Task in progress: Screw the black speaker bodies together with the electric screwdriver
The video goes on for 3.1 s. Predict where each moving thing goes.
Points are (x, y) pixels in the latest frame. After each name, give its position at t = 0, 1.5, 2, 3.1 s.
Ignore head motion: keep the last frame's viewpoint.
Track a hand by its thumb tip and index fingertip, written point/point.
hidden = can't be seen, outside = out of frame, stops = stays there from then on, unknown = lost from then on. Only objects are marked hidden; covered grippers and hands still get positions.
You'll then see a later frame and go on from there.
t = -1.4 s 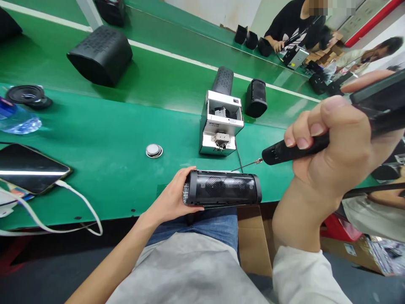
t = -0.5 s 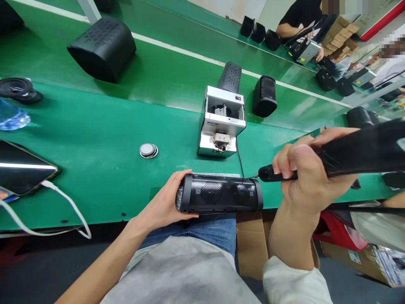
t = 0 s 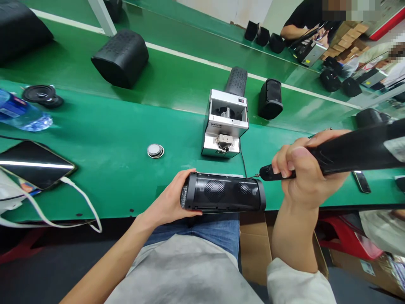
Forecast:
black electric screwdriver: (335, 155) (308, 41) (306, 73) (348, 168)
right hand: (288, 147)/(309, 146) (252, 48)/(269, 54) (254, 71)/(271, 80) (307, 157)/(335, 153)

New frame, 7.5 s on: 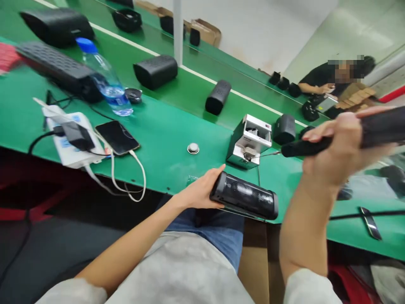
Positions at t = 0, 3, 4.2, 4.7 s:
black electric screwdriver: (351, 137) hidden (333, 115) (332, 115)

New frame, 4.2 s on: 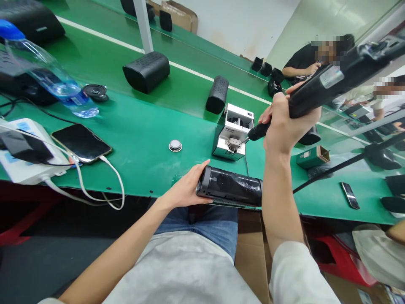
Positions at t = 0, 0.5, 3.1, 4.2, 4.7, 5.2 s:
black electric screwdriver: (307, 95) (306, 95) (332, 92) (300, 98) (305, 130) (313, 180)
right hand: (280, 88)/(288, 94) (284, 87)/(291, 94) (324, 81)/(336, 83) (275, 85)/(287, 94) unknown

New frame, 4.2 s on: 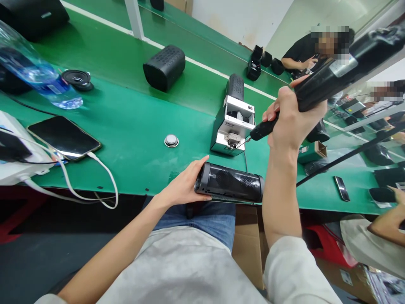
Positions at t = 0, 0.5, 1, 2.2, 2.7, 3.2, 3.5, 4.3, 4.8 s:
black electric screwdriver: (310, 91) (316, 128) (325, 184) (319, 90) (342, 100) outside (389, 224) (345, 196) (342, 92)

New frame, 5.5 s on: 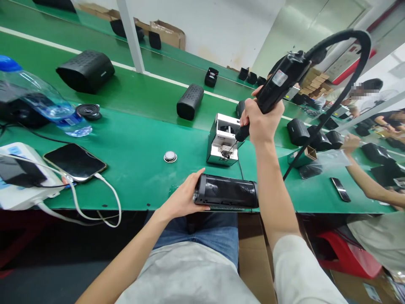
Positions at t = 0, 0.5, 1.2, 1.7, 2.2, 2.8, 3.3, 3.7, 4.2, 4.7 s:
black electric screwdriver: (268, 95) (280, 107) (306, 111) (325, 113) (297, 109) (281, 104) (285, 102) (279, 102) (276, 106) (292, 111)
right hand: (247, 96)/(253, 98) (258, 101)/(262, 106) unknown

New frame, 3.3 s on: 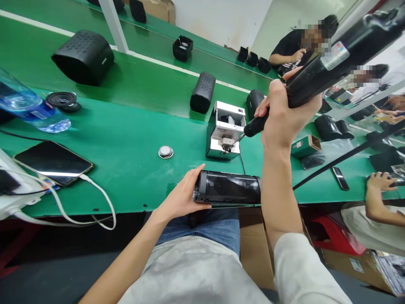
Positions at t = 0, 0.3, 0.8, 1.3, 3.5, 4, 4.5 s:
black speaker body: (228, 188) (228, 189) (228, 189) (229, 188) hidden (217, 193) (148, 113)
black electric screwdriver: (304, 84) (295, 84) (291, 90) (312, 96) (352, 208) outside (280, 190)
right hand: (275, 72)/(280, 82) (264, 71)/(275, 84) (266, 68)/(280, 82) (281, 78)/(292, 87) (329, 195)/(320, 195) outside (288, 180)/(282, 180)

